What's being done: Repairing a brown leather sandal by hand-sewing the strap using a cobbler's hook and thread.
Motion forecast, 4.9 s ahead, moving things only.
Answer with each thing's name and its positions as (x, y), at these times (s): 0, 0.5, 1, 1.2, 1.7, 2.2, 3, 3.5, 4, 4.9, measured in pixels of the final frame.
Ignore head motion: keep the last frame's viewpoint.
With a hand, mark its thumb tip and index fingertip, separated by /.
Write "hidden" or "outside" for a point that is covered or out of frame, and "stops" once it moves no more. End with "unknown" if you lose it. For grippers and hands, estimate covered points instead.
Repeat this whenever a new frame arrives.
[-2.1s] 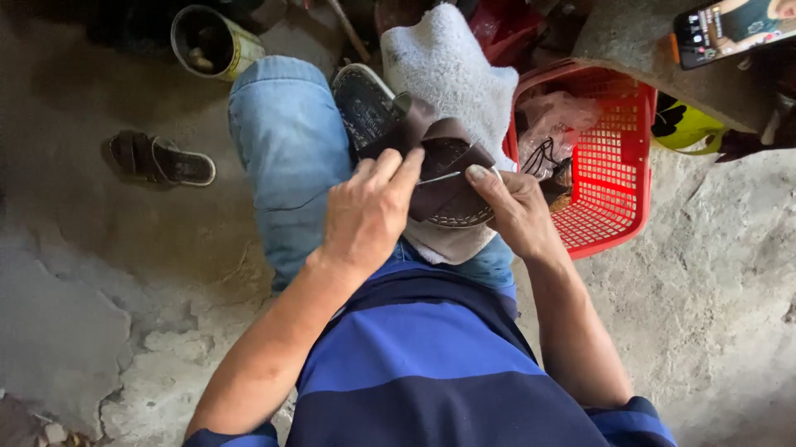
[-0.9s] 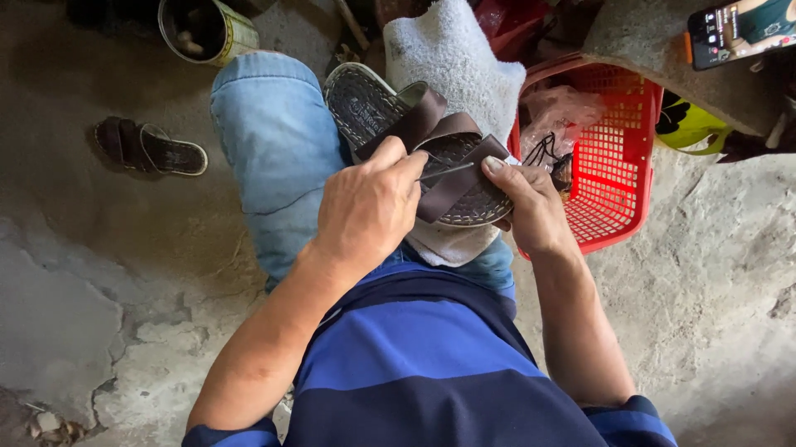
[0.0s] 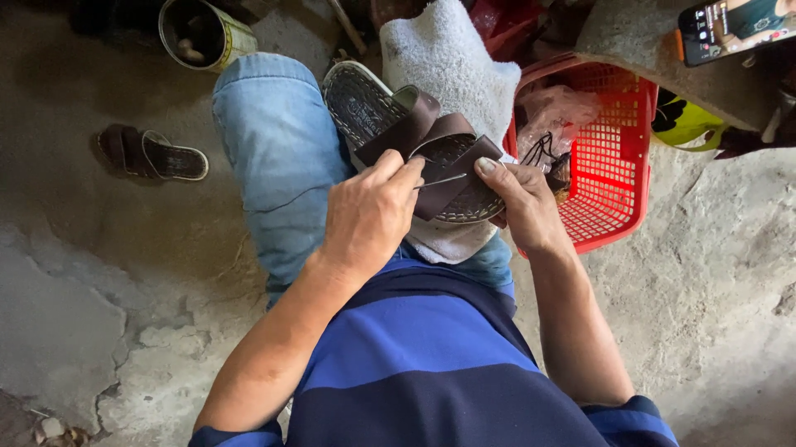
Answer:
brown leather sandal: (414, 144) (413, 143) (410, 141) (413, 141) (416, 143) (418, 144) (420, 145) (412, 137) (378, 163) (378, 163)
cobbler's hook awl: (423, 185) (429, 186) (420, 184) (421, 182) (351, 197) (414, 209) (418, 198) (386, 206) (228, 297) (352, 217)
left hand: (417, 182)/(421, 166) (417, 168)/(422, 168) (402, 179)/(406, 159) (403, 175)/(404, 173) (367, 172)/(380, 159) (402, 188)/(423, 178) (417, 168)/(407, 153) (414, 213)/(402, 221) (260, 275)/(221, 314) (364, 217)/(365, 205)
right hand: (481, 165)/(482, 200) (474, 166)/(475, 200) (472, 161)/(473, 201) (473, 161)/(474, 201) (483, 163)/(485, 201) (479, 163)/(473, 203) (480, 167)/(478, 206) (463, 180)/(470, 211) (535, 215)/(539, 211) (480, 239)/(451, 256)

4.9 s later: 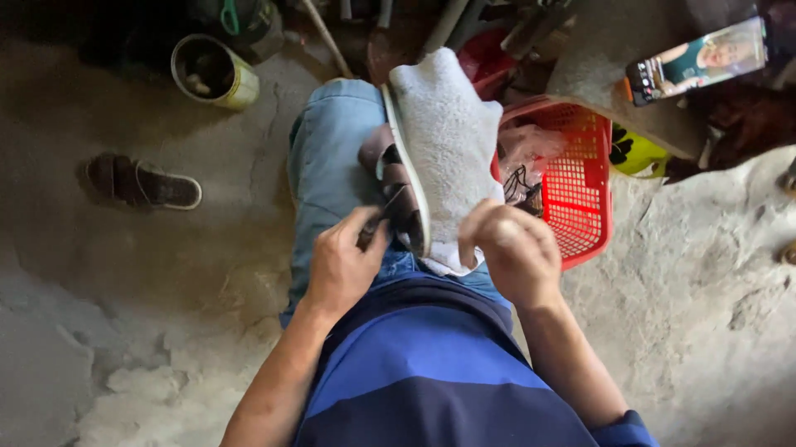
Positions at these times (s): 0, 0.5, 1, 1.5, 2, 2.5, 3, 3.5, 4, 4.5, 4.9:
brown leather sandal: (398, 174) (414, 172) (435, 164) (443, 172) (445, 168) (444, 157) (442, 153) (442, 154) (431, 165) (418, 174) (419, 173)
cobbler's hook awl: (373, 225) (398, 224) (418, 215) (440, 196) (471, 185) (468, 162) (472, 162) hidden hidden hidden hidden
left hand: (385, 225)/(385, 213) (408, 218)/(413, 216) (396, 261)/(411, 223) (423, 228)/(437, 194) (455, 202)/(448, 207) (441, 169)/(432, 190) (447, 165)/(435, 186) (444, 170)/(436, 190) (425, 211)/(447, 186) (407, 214)/(423, 208) (415, 212)/(424, 212)
right hand: (502, 229)/(473, 249) (439, 254)/(453, 243) (505, 207)/(476, 260) (522, 204)/(497, 255) (531, 191)/(500, 236) (530, 178)/(501, 232) (527, 178)/(502, 227) (527, 180)/(500, 229) (468, 219)/(481, 228) (438, 231)/(461, 237) (435, 235)/(456, 231)

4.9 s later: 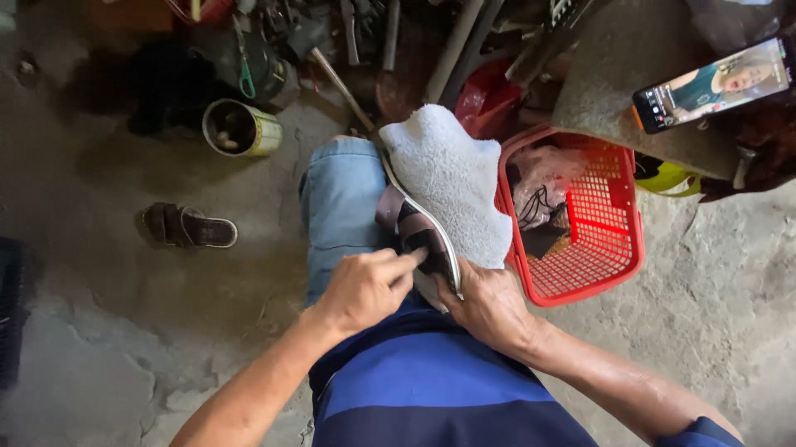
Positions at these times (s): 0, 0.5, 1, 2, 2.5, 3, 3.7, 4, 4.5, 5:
brown leather sandal: (417, 223) (415, 223) (417, 228) (397, 237) (392, 236) (392, 236) (398, 238) (395, 231) (393, 246) (393, 246)
cobbler's hook awl: hidden hidden hidden hidden hidden hidden hidden hidden (312, 310) (334, 307)
left hand: (410, 267)/(419, 265) (406, 275)/(425, 262) (411, 275)/(424, 256) (375, 272)/(375, 272) (384, 278)/(374, 282) (386, 282)/(359, 289) (388, 281)/(378, 285) (387, 279)/(365, 285) (345, 327)/(304, 317) (354, 318)/(332, 316)
right hand: (434, 284)/(455, 279) (435, 284)/(454, 281) (438, 283)/(448, 272) (441, 267)/(440, 248) (435, 277)/(428, 260) (430, 287)/(423, 250) (421, 326)/(388, 248) (412, 325)/(385, 249) (454, 299)/(437, 260) (489, 297)/(508, 263)

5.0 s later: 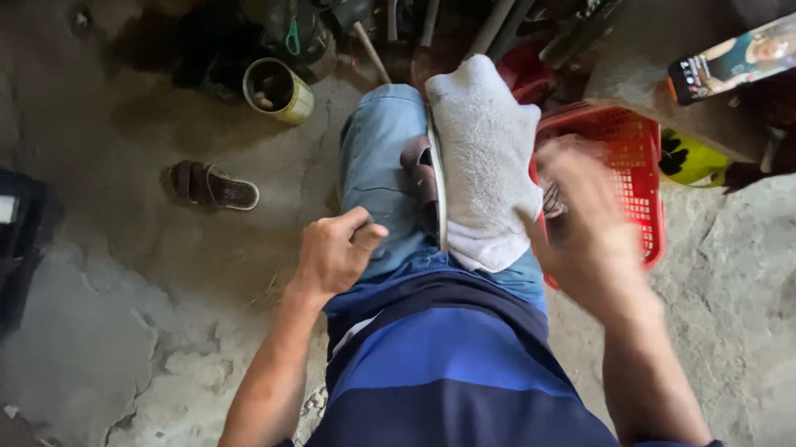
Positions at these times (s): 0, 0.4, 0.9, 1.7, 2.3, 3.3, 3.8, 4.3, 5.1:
brown leather sandal: (428, 176) (430, 175) (457, 168) (424, 136) stops
cobbler's hook awl: (358, 231) (379, 227) (406, 220) (390, 207) (372, 214) (382, 211) (383, 211) (376, 214) (380, 220)
left hand: (381, 232)/(354, 243) (365, 224)/(375, 239) (432, 212)/(431, 198) (417, 200)/(417, 199) (396, 200)/(401, 180) (411, 208)/(413, 214) (413, 213)/(414, 211) (408, 211)/(411, 210) (401, 221)/(401, 220)
right hand: (519, 207)/(543, 161) (439, 238)/(470, 174) (509, 185)/(500, 177) (471, 214)/(490, 172) (421, 210)/(415, 199) (443, 231)/(438, 223) (425, 221)/(416, 221) (409, 223)/(406, 235) (415, 221)/(412, 219)

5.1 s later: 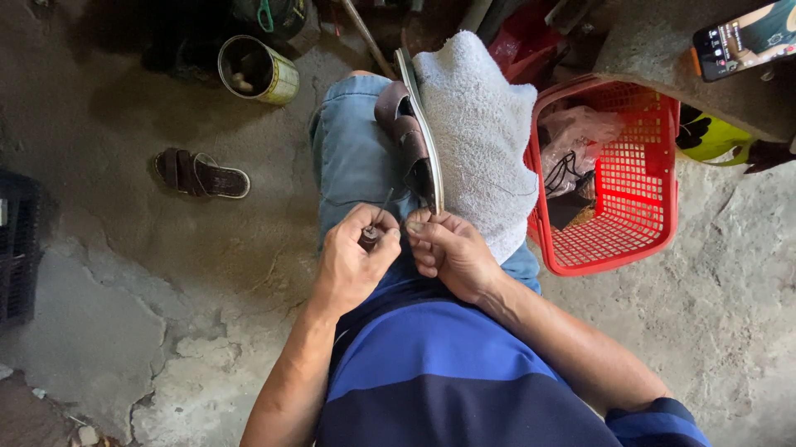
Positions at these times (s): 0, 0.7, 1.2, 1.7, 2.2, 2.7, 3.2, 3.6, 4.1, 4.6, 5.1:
brown leather sandal: (412, 134) (412, 134) (423, 149) (414, 151) (414, 151) (447, 133) (448, 134) (450, 135) (451, 137) (458, 137) (448, 137)
cobbler's hook awl: (372, 232) (367, 228) (391, 252) (385, 235) (388, 248) (484, 278) (421, 207) (415, 195) (395, 217) (415, 219) (399, 216)
left hand: (394, 233)/(394, 231) (405, 216)/(407, 230) (413, 237)/(425, 231) (420, 236)/(420, 231) (422, 240)/(433, 231) (492, 277)/(510, 227) (426, 214)/(423, 184) (429, 201)/(406, 159) (418, 202)/(430, 203) (434, 211)/(437, 210) (430, 195)/(443, 199)
right hand: (411, 228)/(408, 224) (429, 244)/(455, 208) (454, 216)/(464, 217) (483, 227)/(498, 258) (436, 229)/(421, 216) (508, 220)/(483, 207) (494, 228)/(489, 230) (503, 233)/(501, 229) (503, 232)/(504, 231) (502, 236)/(504, 235) (483, 239)/(483, 232)

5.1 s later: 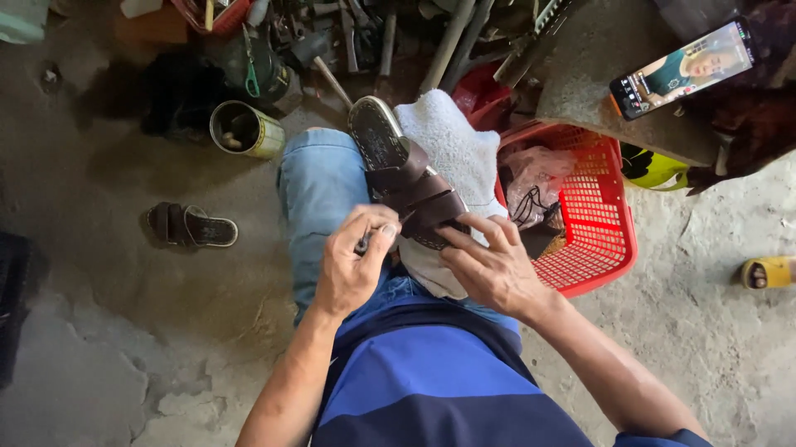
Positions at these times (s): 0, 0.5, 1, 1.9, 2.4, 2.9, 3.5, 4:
brown leather sandal: (405, 174) (405, 171) (405, 169) (391, 190) (391, 190) (391, 190) (406, 194) (426, 190)
cobbler's hook awl: (363, 242) (399, 230) (386, 222) (361, 284) (340, 272) (376, 265) (402, 265) hidden
thin dark sewing thread: hidden hidden hidden (459, 205) (457, 228) (455, 253) hidden hidden
left hand: (388, 222)/(401, 225) (398, 225)/(406, 209) (401, 230)/(414, 222) (389, 283)/(397, 274) (315, 277)/(320, 317) (388, 258)/(400, 257) (409, 260)/(425, 254) (337, 254)/(343, 233)
right hand: (441, 259)/(442, 254) (439, 257)/(438, 254) (430, 248)/(432, 249) (359, 388)/(346, 364) (419, 257)/(407, 230) (528, 301)/(501, 309) (434, 266)/(454, 272) (471, 240)/(464, 260)

